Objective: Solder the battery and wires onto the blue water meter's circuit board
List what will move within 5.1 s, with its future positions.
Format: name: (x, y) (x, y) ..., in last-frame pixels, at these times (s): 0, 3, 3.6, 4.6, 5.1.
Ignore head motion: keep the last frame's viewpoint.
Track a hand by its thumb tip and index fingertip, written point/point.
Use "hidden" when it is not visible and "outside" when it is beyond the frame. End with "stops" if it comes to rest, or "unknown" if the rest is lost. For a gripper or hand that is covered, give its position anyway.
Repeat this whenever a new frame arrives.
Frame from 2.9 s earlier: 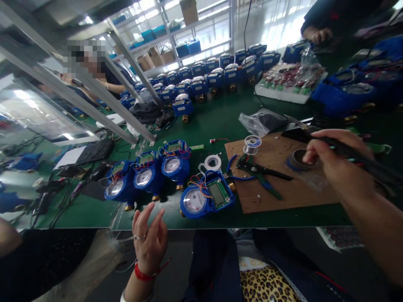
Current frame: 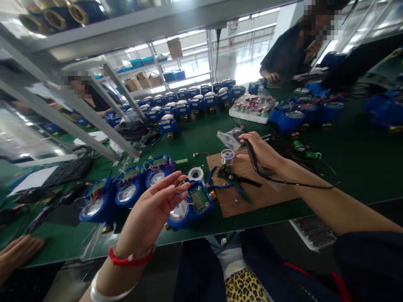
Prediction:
black soldering iron: (250, 149) hidden (293, 164) (317, 166) (328, 167)
piece of solder wire: hidden (227, 237) (246, 225) (196, 180) (184, 175)
left hand: (178, 187)/(180, 174) (223, 242)/(229, 239) (247, 229)/(251, 231) (182, 167)/(183, 162) (169, 179)/(167, 176)

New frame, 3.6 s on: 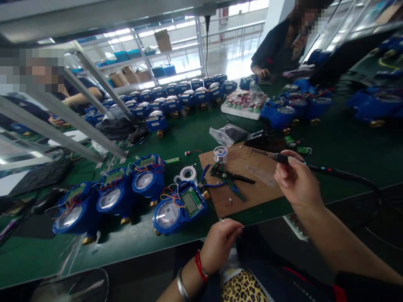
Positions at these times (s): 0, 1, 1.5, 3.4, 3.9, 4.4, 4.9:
black soldering iron: (288, 160) (311, 161) (320, 162) (218, 199) (200, 206) (222, 189) (228, 196)
piece of solder wire: (241, 225) (186, 182) (174, 175) (186, 209) (186, 209) (177, 209) (180, 208)
left hand: (243, 229)/(246, 230) (169, 168)/(172, 162) (155, 181)/(154, 178) (183, 213)/(184, 213) (185, 213)/(188, 212) (174, 218)/(174, 222) (178, 220)/(179, 223)

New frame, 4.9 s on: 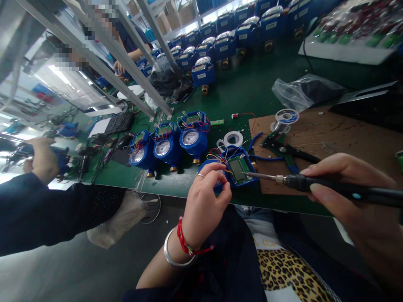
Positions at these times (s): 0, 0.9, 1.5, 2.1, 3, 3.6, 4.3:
black soldering iron: (316, 176) (323, 197) (325, 199) (327, 197) (329, 187) (326, 185) (329, 181)
left hand: (226, 184)/(227, 188) (229, 177)/(232, 181) stops

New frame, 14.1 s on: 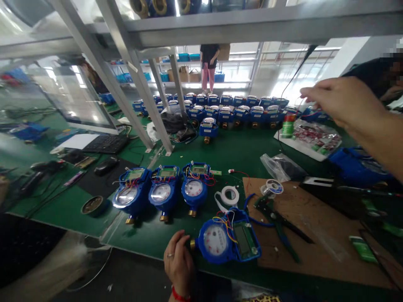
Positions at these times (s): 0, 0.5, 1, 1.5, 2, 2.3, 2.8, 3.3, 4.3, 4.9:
green battery with red lead: (288, 127) (204, 297) outside outside outside outside outside outside outside outside
white tape roll: (230, 195) (230, 195) (231, 196) (245, 159) (226, 292) outside outside outside (179, 298) outside
left hand: (185, 245)/(189, 238) (164, 297)/(193, 272) outside/(142, 288) outside outside outside outside outside outside outside
right hand: (308, 89)/(307, 102) outside (241, 200)/(235, 199) (247, 175)/(249, 168) outside outside outside outside outside outside

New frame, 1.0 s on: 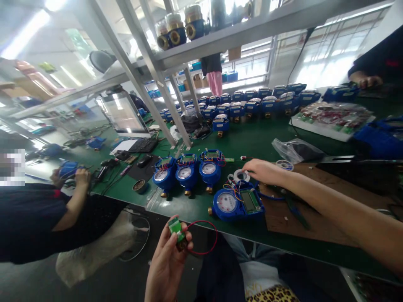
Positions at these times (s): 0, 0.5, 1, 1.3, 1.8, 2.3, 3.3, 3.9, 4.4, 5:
green battery with red lead: (177, 231) (167, 252) (161, 254) (127, 278) (140, 279) (167, 273) (166, 258) (180, 254) (182, 260) (183, 265)
white tape roll: (241, 176) (251, 142) (228, 215) (181, 257) (184, 247) (191, 254) (200, 241) (201, 247) (201, 248) (201, 251)
left hand: (177, 233)/(176, 218) (182, 244)/(178, 245) (176, 243)/(175, 251) (144, 257)/(150, 255) (150, 259)/(159, 253) (183, 266)/(181, 263) (179, 250)/(176, 250) (181, 253)/(181, 253) (185, 257)/(183, 260) (194, 261)/(186, 265)
right hand: (247, 173)/(242, 174) (250, 151)/(253, 147) (215, 261)/(205, 243) (187, 276)/(181, 271) (185, 265)/(183, 259) (189, 258)/(186, 253) (196, 239)/(194, 247) (191, 250)/(193, 255) (192, 251)/(194, 255) (190, 257)/(194, 262)

